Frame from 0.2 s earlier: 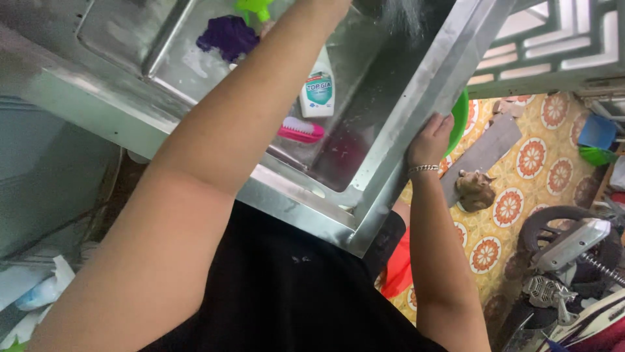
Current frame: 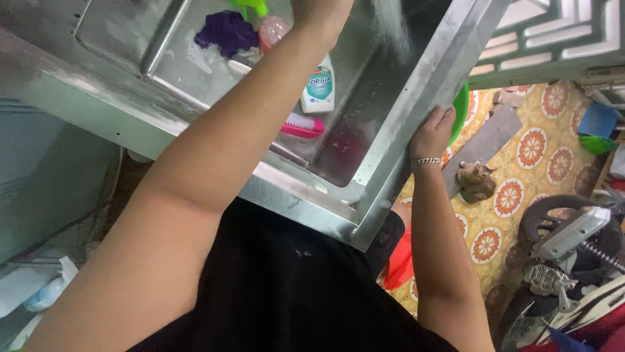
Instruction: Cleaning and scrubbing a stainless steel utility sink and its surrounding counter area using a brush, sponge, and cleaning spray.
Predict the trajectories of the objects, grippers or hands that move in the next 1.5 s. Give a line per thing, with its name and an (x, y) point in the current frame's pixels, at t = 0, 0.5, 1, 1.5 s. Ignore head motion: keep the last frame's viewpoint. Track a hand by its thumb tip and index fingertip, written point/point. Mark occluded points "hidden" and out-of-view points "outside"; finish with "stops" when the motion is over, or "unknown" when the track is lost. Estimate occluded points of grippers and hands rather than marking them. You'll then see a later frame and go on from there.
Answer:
chrome flexible faucet sprayer: hidden hidden (252, 14) (263, 26)
left hand: (205, 24)/(208, 35) (247, 2)/(250, 21) outside outside
right hand: (441, 106)/(440, 104) (437, 96)/(434, 94) (424, 171)/(423, 163) (415, 279)/(433, 262)

